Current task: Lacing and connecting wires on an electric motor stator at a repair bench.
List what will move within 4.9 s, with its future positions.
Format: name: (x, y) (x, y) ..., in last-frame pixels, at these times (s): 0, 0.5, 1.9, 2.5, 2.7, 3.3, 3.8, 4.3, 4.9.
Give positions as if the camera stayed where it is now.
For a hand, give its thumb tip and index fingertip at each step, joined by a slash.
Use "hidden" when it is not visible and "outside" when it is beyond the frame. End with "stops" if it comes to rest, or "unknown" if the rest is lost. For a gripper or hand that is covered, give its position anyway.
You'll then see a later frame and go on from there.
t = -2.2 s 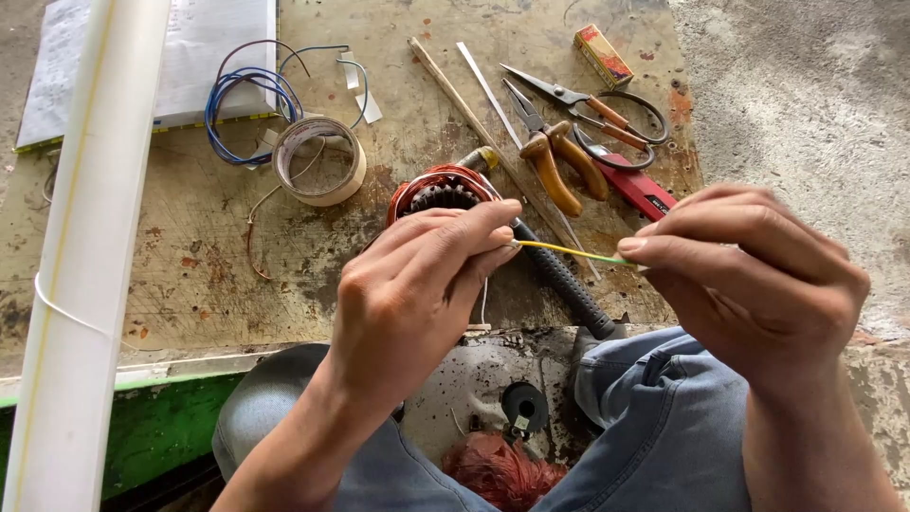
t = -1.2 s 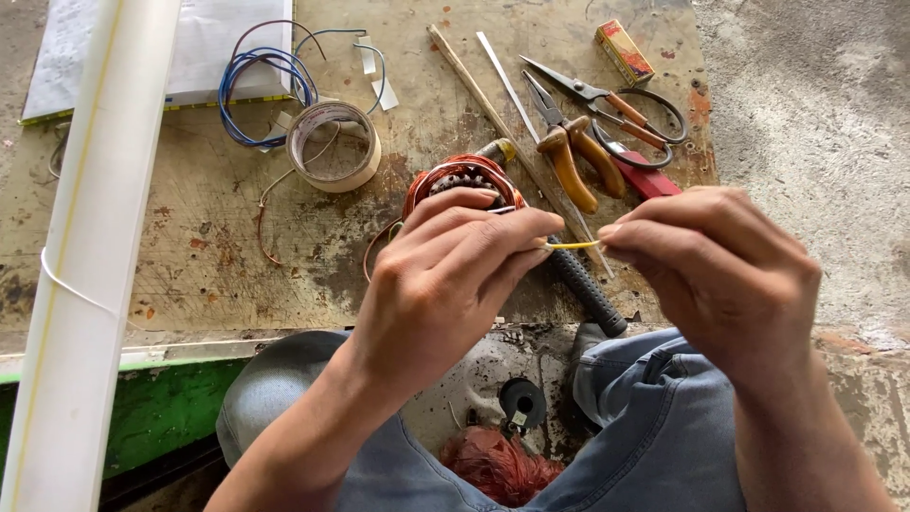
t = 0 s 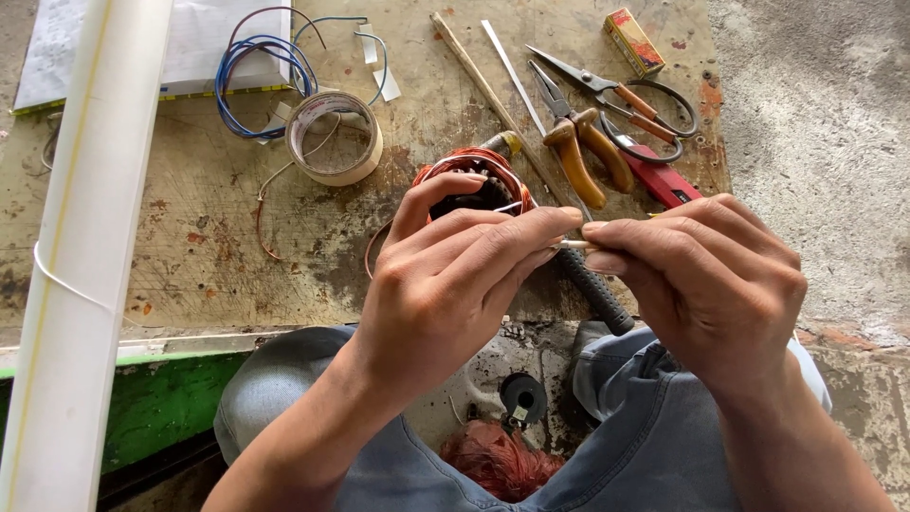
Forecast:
yellow-green lead wire with white sleeve: (573, 245) (572, 239) (569, 238) (579, 237) (572, 235) (576, 227) (585, 220) (617, 240) (599, 244)
left hand: (554, 240)/(567, 217) (555, 234)/(564, 214) (542, 226)/(546, 223) (541, 221)/(545, 228) (541, 221)/(550, 228) (547, 209)/(550, 222) (549, 217)/(543, 211) (609, 252)/(600, 230) (590, 246)/(581, 228)
right hand: (593, 251)/(595, 235) (584, 242)/(597, 231) (569, 241)/(579, 233) (566, 241)/(570, 216) (568, 239)/(580, 229) (576, 227)/(588, 229) (608, 230)/(627, 219) (598, 245)/(631, 229) (598, 246)/(614, 238)

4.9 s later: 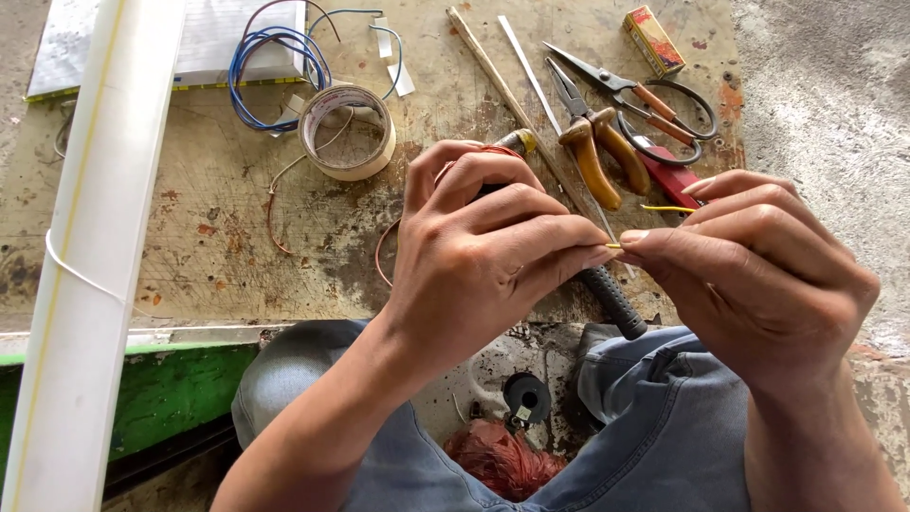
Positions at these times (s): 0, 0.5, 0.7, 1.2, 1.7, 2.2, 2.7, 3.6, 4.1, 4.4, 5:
yellow-green lead wire with white sleeve: (613, 246) (610, 241) (605, 240) (564, 125) stops
yellow-green lead wire with white sleeve: (431, 239) (431, 239) (431, 239) (431, 239) (431, 239) (465, 239) (488, 239) (478, 273) (483, 275) (488, 276) (492, 249)
left hand: (610, 249)/(602, 231) (603, 245)/(590, 230) (595, 241)/(581, 227) (312, 169)/(400, 115) (428, 266)/(401, 148) (441, 215)/(454, 194) (473, 322)/(443, 292) (486, 295)/(448, 278) (479, 296)/(438, 282) (502, 297)/(453, 283) (530, 263)/(412, 127)
right hand: (616, 249)/(634, 242) (623, 242)/(638, 241) (618, 244)/(631, 239) (606, 266)/(693, 189) (624, 209)/(616, 191) (484, 314)/(504, 213) (535, 243)/(527, 229) (503, 293)/(494, 270) (517, 297)/(504, 268) (527, 286)/(504, 268) (550, 239)/(523, 220)

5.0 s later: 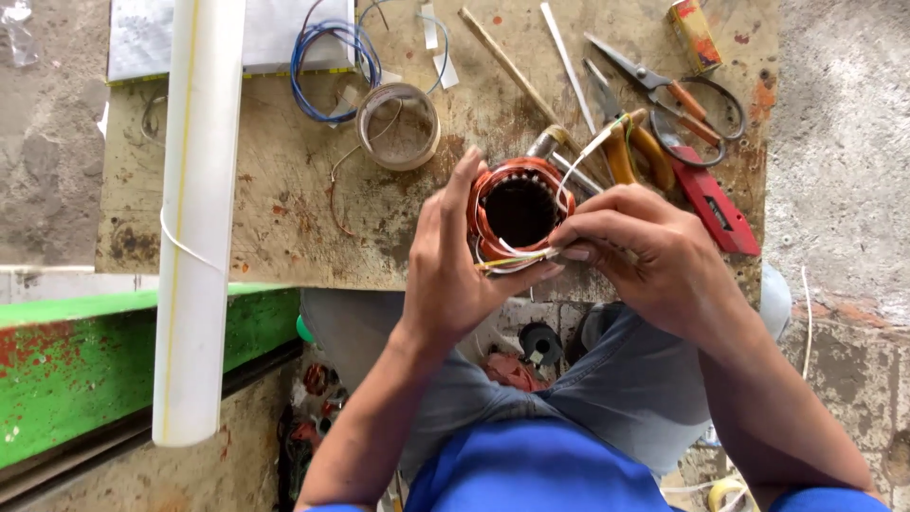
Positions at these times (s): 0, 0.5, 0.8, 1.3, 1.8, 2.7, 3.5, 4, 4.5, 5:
copper-wound motor stator: (520, 208) (526, 209) (527, 207) (526, 203) (516, 215) (510, 222) stops
yellow-green lead wire with white sleeve: (529, 257) (529, 260) (546, 257) (558, 239) (548, 254) (527, 271) (546, 262) stops
reddish-brown lead wire with white sleeve: hidden hidden hidden hidden hidden hidden hidden (557, 387) (607, 300) (590, 325)
left hand: (558, 266)/(471, 162) (562, 291)/(537, 221) (550, 257)/(540, 255) (552, 245)/(548, 245) (528, 261)/(523, 260) (525, 272)/(523, 268) stops
right hand: (576, 248)/(555, 232) (567, 251)/(547, 240) (567, 250)/(547, 240) (566, 246)/(556, 225) (522, 277)/(571, 194) (560, 256)/(534, 259) (465, 327)/(506, 277) (554, 363)/(563, 329) (607, 280)/(608, 266) (604, 322)/(597, 290)

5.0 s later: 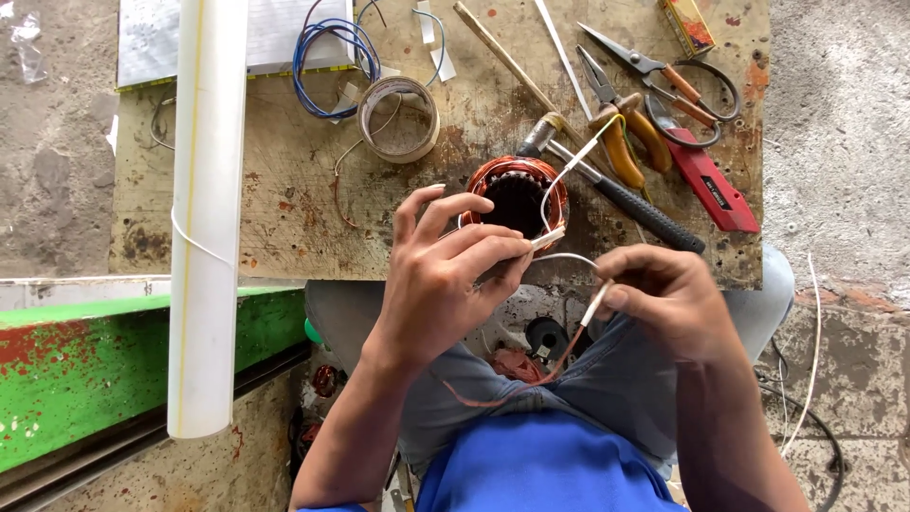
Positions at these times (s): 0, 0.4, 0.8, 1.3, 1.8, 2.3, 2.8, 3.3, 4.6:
yellow-green lead wire with white sleeve: (583, 152) (583, 152) (583, 152) (583, 152) (583, 152) (583, 152) (583, 152) (583, 152) (584, 233)
reddish-brown lead wire with white sleeve: (594, 304) (580, 262) (549, 248) stops
left hand: (529, 251)/(525, 251) (528, 252)/(529, 251) (529, 252)/(525, 249) (545, 267)/(529, 249) (539, 248)/(532, 246) (537, 246)/(524, 246) (541, 254)/(533, 247) (530, 249)/(534, 247) (531, 249)/(524, 255)
right hand: (608, 301)/(600, 272) (604, 251)/(610, 245) (559, 246)/(574, 233) (556, 242)/(572, 236) (549, 248)/(572, 240) (551, 248)/(568, 242) (551, 246)/(570, 240) (574, 226)/(577, 231) (588, 245)/(577, 227)

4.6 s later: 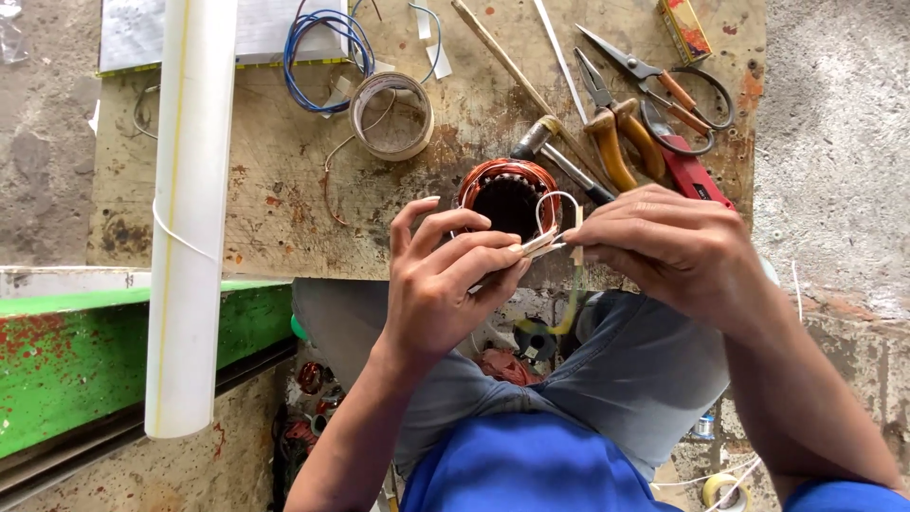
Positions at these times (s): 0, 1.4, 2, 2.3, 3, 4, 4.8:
yellow-green lead wire with white sleeve: (579, 239) (524, 249) (532, 251) (527, 260) stops
yellow-green lead wire with white sleeve: (537, 242) (529, 239) (537, 235) (540, 238) (520, 248) (508, 252) (520, 251)
reddish-brown lead wire with white sleeve: (543, 250) hidden hidden (532, 251) hidden (513, 258) (519, 257)
left hand: (525, 254)/(518, 260) (525, 266)/(517, 249) (519, 263)/(520, 249) (520, 263)/(523, 252) (518, 273)/(521, 246) (491, 275)/(492, 237) (504, 265)/(515, 251)
right hand: (582, 252)/(572, 234) (548, 276)/(526, 258) (547, 277)/(531, 263) (558, 255)/(536, 253) (559, 249)/(535, 250) (556, 258)/(534, 249) (555, 258)/(535, 251)

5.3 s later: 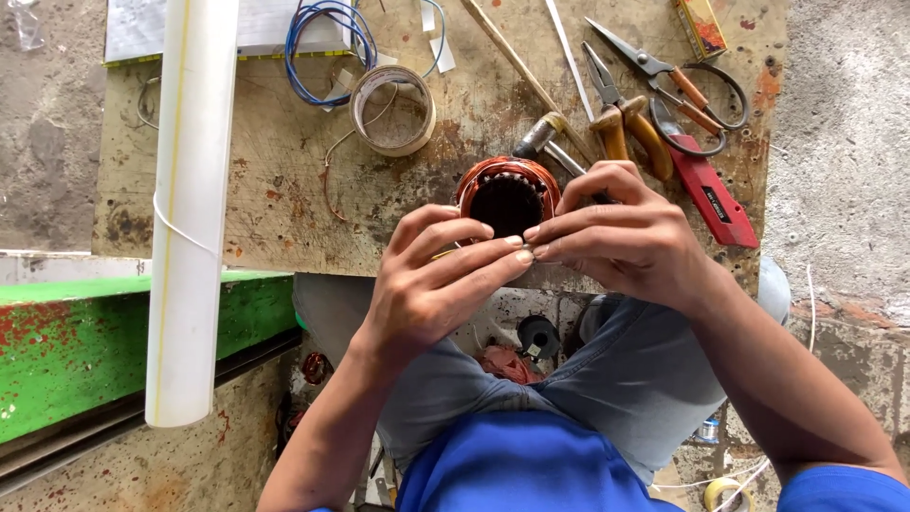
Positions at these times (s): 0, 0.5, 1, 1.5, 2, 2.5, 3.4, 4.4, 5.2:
yellow-green lead wire with white sleeve: (526, 255) (545, 249) (538, 249) (530, 255) (533, 252) (534, 252) (553, 257) stops
yellow-green lead wire with white sleeve: (522, 246) (538, 240) (534, 241) hidden hidden hidden (549, 245) stops
reddish-brown lead wire with white sleeve: (529, 251) (542, 244) hidden hidden hidden hidden (550, 252) stops
left hand: (512, 267)/(526, 257) (514, 267)/(527, 255) (514, 264)/(527, 256) (528, 272)/(529, 256) (527, 260)/(521, 246) (524, 255)/(524, 244) (536, 262)/(526, 266) stops
right hand: (562, 259)/(537, 254) (548, 257)/(557, 221) (546, 254)/(551, 225) (576, 250)/(537, 250) (555, 264)/(533, 239) (555, 261)/(532, 250) (600, 202)/(591, 186) (577, 235)/(581, 232) (563, 251)/(569, 233)

